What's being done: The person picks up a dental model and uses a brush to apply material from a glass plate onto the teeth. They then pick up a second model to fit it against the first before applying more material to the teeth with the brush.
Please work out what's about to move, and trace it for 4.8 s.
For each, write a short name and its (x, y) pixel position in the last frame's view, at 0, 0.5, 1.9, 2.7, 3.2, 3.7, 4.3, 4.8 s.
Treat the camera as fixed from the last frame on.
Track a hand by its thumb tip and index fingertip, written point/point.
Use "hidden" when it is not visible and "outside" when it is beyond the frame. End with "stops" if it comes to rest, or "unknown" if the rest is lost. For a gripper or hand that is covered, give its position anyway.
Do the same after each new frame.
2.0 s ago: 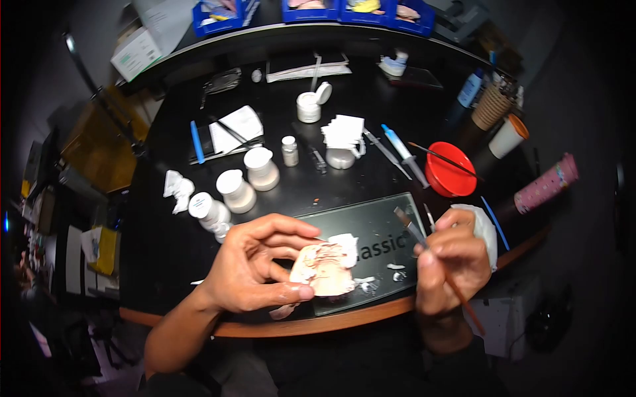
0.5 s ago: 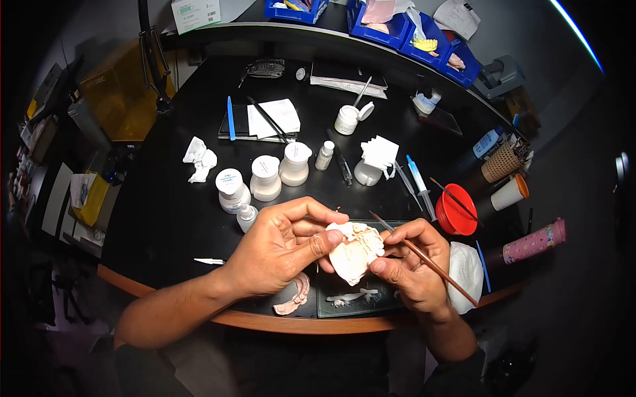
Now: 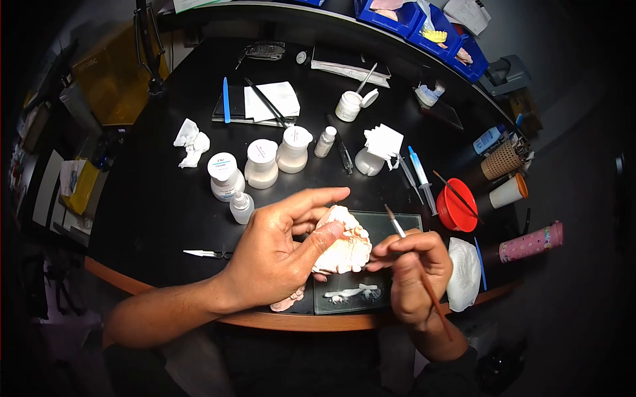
cream plaster dental model: (340, 243) (320, 247) (316, 260) stops
fine brush with brown wooden handle: (419, 272) (435, 244) (418, 291) (418, 293) stops
left hand: (339, 231)/(345, 198) (335, 234)/(344, 217) (329, 250)/(341, 237) stops
right hand: (399, 258)/(395, 244) (405, 248)/(400, 236) (379, 287)/(377, 282) (378, 289)/(377, 284) stops

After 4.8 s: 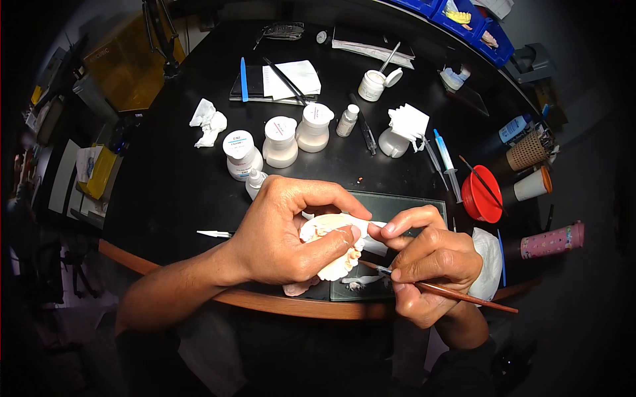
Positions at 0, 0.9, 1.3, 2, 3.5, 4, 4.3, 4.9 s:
cream plaster dental model: (334, 244) (335, 241) (339, 240) (340, 222) (334, 225) stops
fine brush with brown wooden handle: (438, 290) (453, 271) (466, 283) (465, 312) (450, 317) (456, 317) stops
right hand: (397, 281)/(398, 277) (410, 263)/(414, 263) (433, 274)/(436, 271) (449, 294)/(451, 291) (423, 300)/(427, 298) (432, 297)/(436, 297) stops

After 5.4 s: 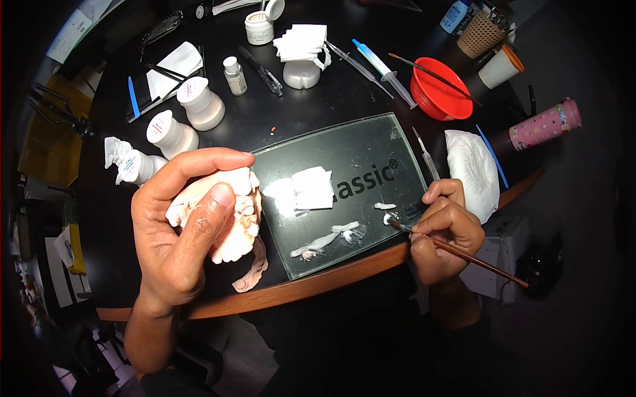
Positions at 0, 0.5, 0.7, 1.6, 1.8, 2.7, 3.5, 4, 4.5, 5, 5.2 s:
cream plaster dental model: (222, 213) (222, 214) (222, 214) (221, 215) (221, 215) (222, 217) (232, 238) stops
fine brush with brown wooden handle: (459, 254) (446, 260) (430, 264) (431, 263) (432, 263) (431, 264) (423, 271) (378, 277) (376, 281) stops
right hand: (420, 235)/(422, 236) (407, 242)/(412, 241) (384, 252)/(390, 248) (385, 250)/(387, 249) (385, 251)/(387, 250) (385, 253)/(388, 250) (363, 268)/(362, 264) (319, 263)/(313, 264) (318, 265)/(311, 268) stops

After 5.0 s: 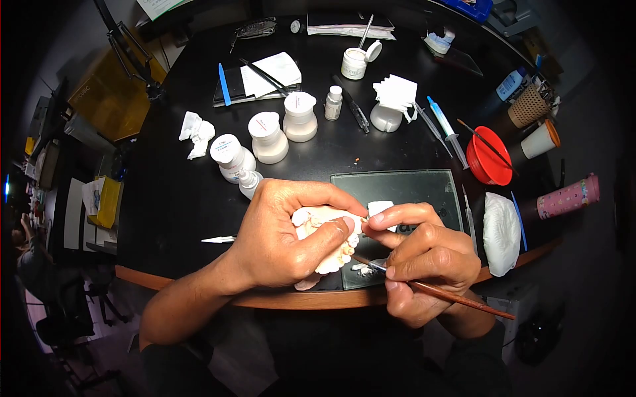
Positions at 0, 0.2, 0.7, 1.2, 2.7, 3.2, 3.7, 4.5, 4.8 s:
fine brush with brown wooden handle: (433, 291) (433, 291) (431, 291) (431, 290) (431, 292) (433, 291) (494, 280) (481, 291) (481, 290)
right hand: (390, 274)/(393, 275) (388, 274)/(392, 274) (389, 275)/(394, 274) (389, 274)/(394, 274) (388, 275)/(395, 275) (391, 276)/(398, 275) (469, 264)/(472, 262) (454, 273)/(457, 274) (453, 272)/(457, 273)

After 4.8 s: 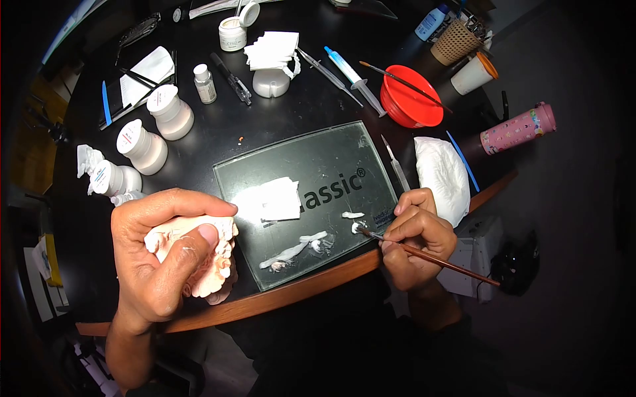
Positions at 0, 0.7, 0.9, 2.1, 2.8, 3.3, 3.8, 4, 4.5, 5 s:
fine brush with brown wooden handle: (429, 258) (434, 259) (417, 280) (333, 311) stops
right hand: (389, 242)/(393, 244) (391, 245)/(398, 244) (368, 272)/(376, 264) (277, 285)/(280, 289) stops

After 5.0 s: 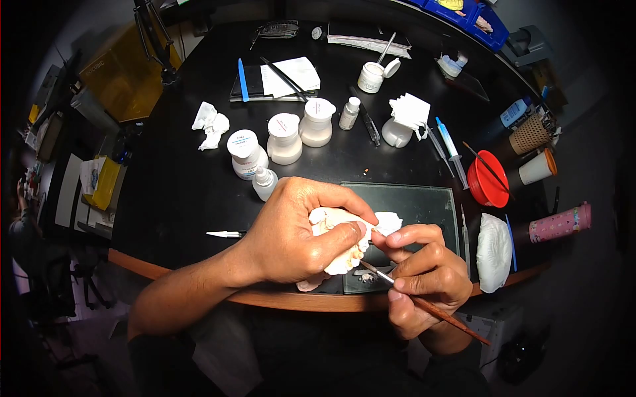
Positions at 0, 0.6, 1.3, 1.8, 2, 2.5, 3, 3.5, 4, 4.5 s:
cream plaster dental model: (340, 239) (340, 239) (339, 240) (339, 240) (338, 240) (337, 239) (337, 240) (332, 243) (326, 227) hidden
fine brush with brown wooden handle: (425, 305) (425, 304) (426, 304) (424, 303) (423, 301) (420, 300) (420, 299) (413, 300) stops
left hand: (356, 230)/(370, 225) (356, 229)/(371, 226) (358, 229)/(370, 225) (355, 228)/(368, 225) (354, 228)/(360, 229) (350, 225)/(359, 228) (346, 219)/(350, 229) (347, 206)/(340, 235) (347, 210)/(338, 238) (352, 205)/(335, 243)
right hand: (388, 282)/(397, 283) (387, 282)/(396, 282) (388, 285)/(398, 284) (386, 282)/(394, 281) (386, 282)/(394, 280) (383, 279)/(389, 279) (381, 279)/(386, 278) (373, 279)/(377, 279) (370, 280)/(375, 281) (369, 283)/(375, 283)

